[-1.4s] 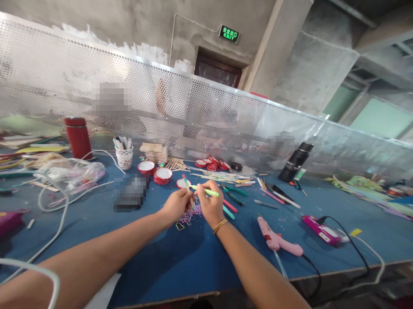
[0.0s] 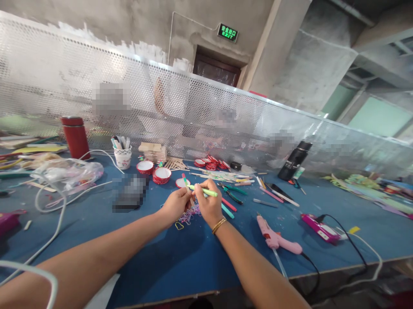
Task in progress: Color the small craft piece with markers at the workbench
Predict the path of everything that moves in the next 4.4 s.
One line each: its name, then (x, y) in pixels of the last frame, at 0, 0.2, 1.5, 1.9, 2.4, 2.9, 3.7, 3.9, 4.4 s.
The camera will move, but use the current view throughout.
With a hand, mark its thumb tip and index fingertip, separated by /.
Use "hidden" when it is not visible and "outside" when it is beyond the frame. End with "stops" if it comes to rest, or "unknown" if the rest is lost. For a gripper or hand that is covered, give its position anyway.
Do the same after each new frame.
right hand: (198, 184)/(200, 192) (200, 183)/(201, 190) (203, 186)/(203, 190) (201, 187)/(201, 192) (199, 188)/(201, 193) (200, 187)/(201, 192) (200, 186)/(201, 191) (200, 186)/(201, 190) (196, 186)/(197, 182)

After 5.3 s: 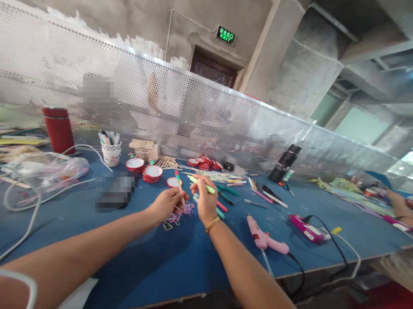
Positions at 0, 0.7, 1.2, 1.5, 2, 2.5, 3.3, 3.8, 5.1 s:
light green marker: (202, 185) (196, 189) stops
right hand: (201, 179)/(194, 178) (192, 185)/(192, 190) stops

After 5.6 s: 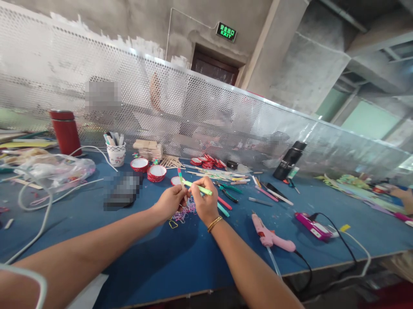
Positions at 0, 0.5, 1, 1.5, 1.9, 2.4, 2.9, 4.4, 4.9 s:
light green marker: (198, 187) (198, 187) (197, 187) (198, 187) (197, 187) (198, 188) (196, 187) (205, 184) (207, 185)
left hand: (192, 187)/(188, 197) (192, 187)/(188, 197) (193, 186)/(188, 197) (192, 186)/(187, 197) (192, 186)/(187, 196) (190, 186)/(187, 196) (190, 186)/(187, 196) (189, 187)/(188, 196) (186, 181)/(188, 188)
right hand: (195, 184)/(194, 188) (195, 184)/(194, 188) (194, 185)/(194, 188) (194, 184)/(194, 188) (194, 184)/(194, 188) (194, 185)/(194, 188) (194, 185)/(193, 189) (199, 180)/(196, 175) (201, 181)/(199, 176)

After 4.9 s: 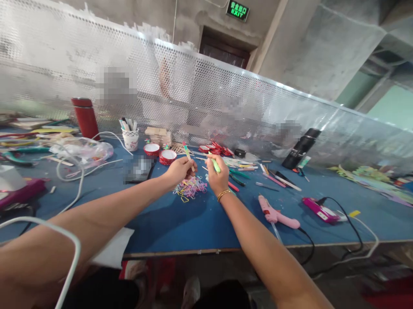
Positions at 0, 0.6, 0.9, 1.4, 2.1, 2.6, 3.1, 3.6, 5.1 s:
light green marker: (215, 164) (213, 163) (212, 164) (215, 166) (208, 168) (207, 166) (205, 166) (203, 168) (200, 169)
colored wooden craft stick: (188, 154) (186, 158) (189, 159) (193, 161) (184, 156) (187, 158) (186, 160) stops
left hand: (194, 161)/(197, 166) (193, 163)/(195, 169) (197, 166)/(197, 173) (196, 169)/(199, 176) (189, 164)/(191, 170) (194, 166)/(193, 173) (196, 167)/(191, 174) (196, 170)/(191, 177) (199, 171)/(193, 177)
right hand: (209, 160)/(206, 157) (208, 160)/(205, 158) (207, 161)/(204, 158) (210, 163)/(210, 161) (205, 166)/(202, 160) (204, 164)/(203, 159) (201, 163)/(200, 166) (199, 165)/(199, 168) (198, 167)/(199, 171)

